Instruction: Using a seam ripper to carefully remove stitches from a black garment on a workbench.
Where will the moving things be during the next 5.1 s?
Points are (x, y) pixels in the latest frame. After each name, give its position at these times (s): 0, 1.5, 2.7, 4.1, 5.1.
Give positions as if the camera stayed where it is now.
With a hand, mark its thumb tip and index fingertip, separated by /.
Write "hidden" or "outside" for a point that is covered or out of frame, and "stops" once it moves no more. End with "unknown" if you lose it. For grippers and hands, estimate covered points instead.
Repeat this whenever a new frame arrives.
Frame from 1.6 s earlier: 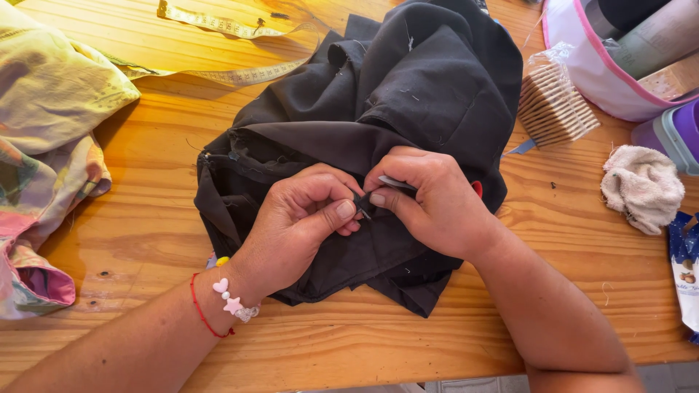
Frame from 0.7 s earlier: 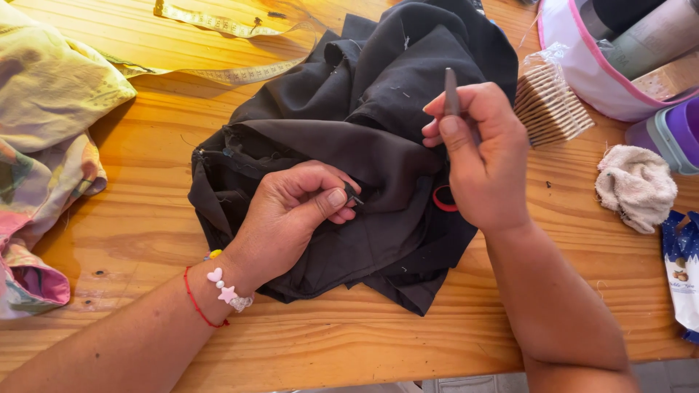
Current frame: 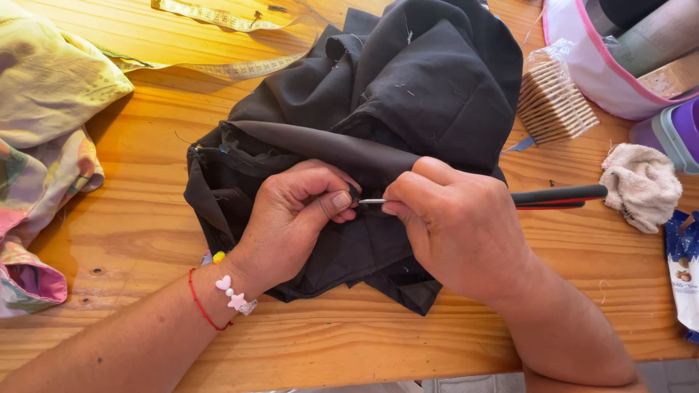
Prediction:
scissors with red and black handles: (481, 201) (492, 205) (432, 186) (421, 190) (413, 191)
left hand: (350, 194)/(351, 211) (350, 203)/(348, 218) (336, 197)/(354, 165) (334, 191)/(330, 189) (345, 197)/(347, 198)
right hand: (396, 193)/(401, 205) (406, 199)/(380, 189) (384, 186)/(386, 193) (372, 189)/(369, 180) (366, 191)/(372, 198)

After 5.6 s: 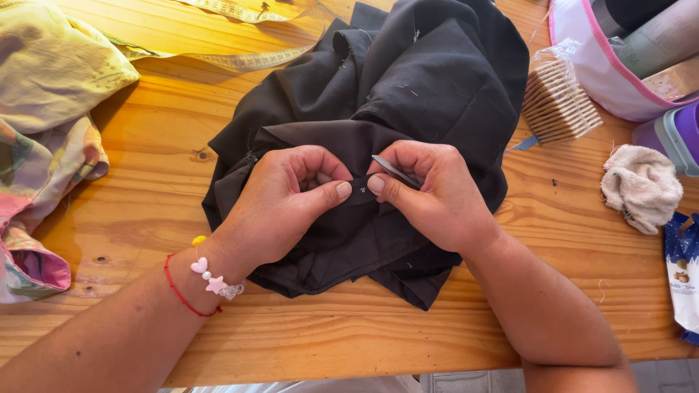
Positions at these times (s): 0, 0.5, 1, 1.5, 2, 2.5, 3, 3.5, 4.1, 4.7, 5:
scissors with red and black handles: (413, 182) (408, 181) (459, 178) (443, 196) (442, 197) (443, 197) (444, 199) (437, 198) (447, 200) (444, 200) (451, 199)
right hand: (368, 179)/(376, 189) (363, 182)/(364, 181) (401, 162)/(381, 118) (375, 191)/(384, 197) (369, 192)/(388, 198) (363, 195)/(387, 199) (363, 194)/(387, 200) (358, 187)/(383, 192) (363, 189)/(396, 196) (359, 189)/(391, 195) (364, 189)/(398, 194)

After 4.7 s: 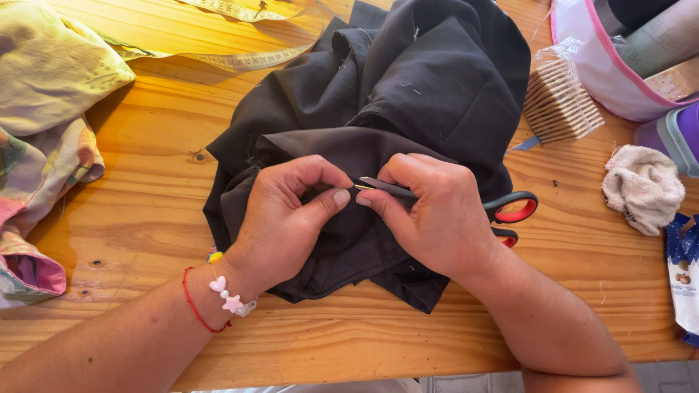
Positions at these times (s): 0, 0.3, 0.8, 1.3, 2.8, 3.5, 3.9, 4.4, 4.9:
scissors with red and black handles: (446, 204) (453, 202) (452, 204) (452, 205) (441, 201) (419, 191) (419, 192) (413, 203) (433, 193)
right hand: (359, 193)/(392, 199) (365, 192)/(399, 198) (363, 192)/(395, 196) (361, 195)/(391, 197) (379, 189)/(385, 200) (371, 204)/(369, 198) (374, 201)/(375, 196) (382, 185)/(375, 195) (382, 186)/(376, 193)

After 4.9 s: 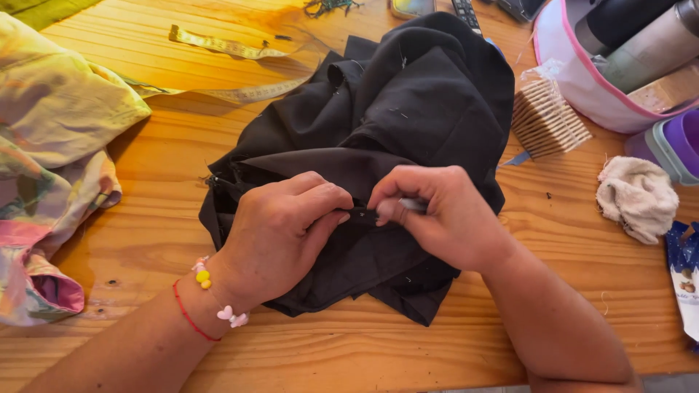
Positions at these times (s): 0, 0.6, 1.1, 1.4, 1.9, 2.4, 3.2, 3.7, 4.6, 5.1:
scissors with red and black handles: (426, 209) (417, 223) (411, 215) (413, 222) (409, 221) (408, 213) (410, 224) (407, 218) (407, 211) (470, 229)
left hand: (344, 209)/(349, 208) (355, 216)/(344, 229) (366, 240)/(337, 258) (357, 218)/(349, 231) (344, 221)/(344, 225) (354, 219)/(351, 225) (346, 228)/(345, 231) (349, 229)/(349, 229) (356, 223)/(353, 227) (360, 218)/(354, 228)
right hand: (378, 203)/(372, 210) (360, 231)/(364, 233) (375, 215)/(370, 222) (364, 218)/(362, 221) (356, 215)/(363, 223) (366, 212)/(366, 218) (360, 216)/(362, 225) (363, 213)/(367, 221) (367, 210)/(365, 216) (411, 214)/(371, 182)

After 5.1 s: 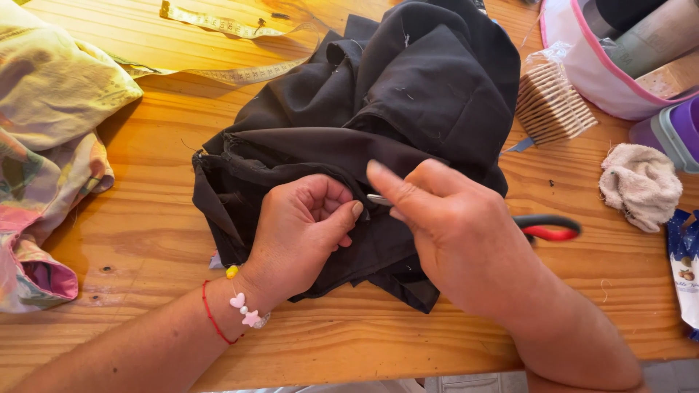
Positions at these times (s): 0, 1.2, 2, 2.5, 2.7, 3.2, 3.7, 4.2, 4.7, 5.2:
scissors with red and black handles: (474, 216) (483, 222) (425, 210) (415, 191) (415, 195) (410, 194) (479, 215) (484, 223) (479, 227) (476, 224)
right hand: (413, 201)/(372, 167) (396, 199)/(376, 196) (366, 208)/(370, 216) (379, 196)/(381, 204) (370, 198)/(378, 210) (368, 192)/(380, 206) (423, 203)/(377, 166) (390, 202)/(410, 219) (385, 202)/(403, 217) (383, 194)/(395, 209)

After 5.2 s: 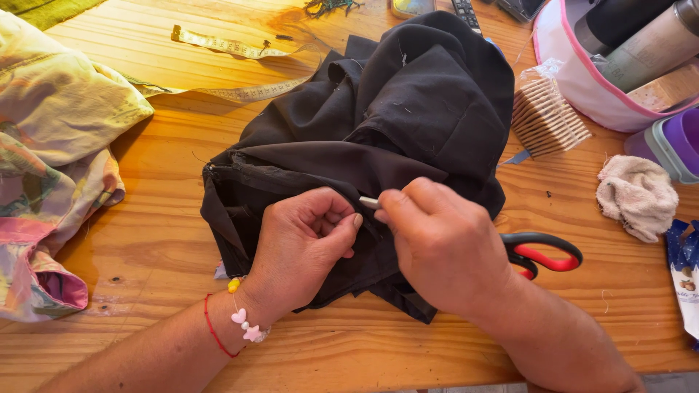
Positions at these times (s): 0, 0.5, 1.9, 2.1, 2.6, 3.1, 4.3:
scissors with red and black handles: (472, 233) (409, 213) (421, 218) (418, 220) (417, 217) (410, 205) (473, 228)
left hand: (361, 218)/(354, 230) (354, 226)/(346, 241) (353, 220)/(339, 240) (343, 219)/(327, 236) (342, 213)/(322, 231) (352, 212)/(350, 226) (354, 212)/(344, 222)
right hand: (383, 204)/(395, 218) (377, 214)/(376, 220) (370, 209)/(369, 221) (366, 213)/(370, 222) (366, 214)/(373, 223) (378, 205)/(385, 218) (396, 218)/(387, 218)

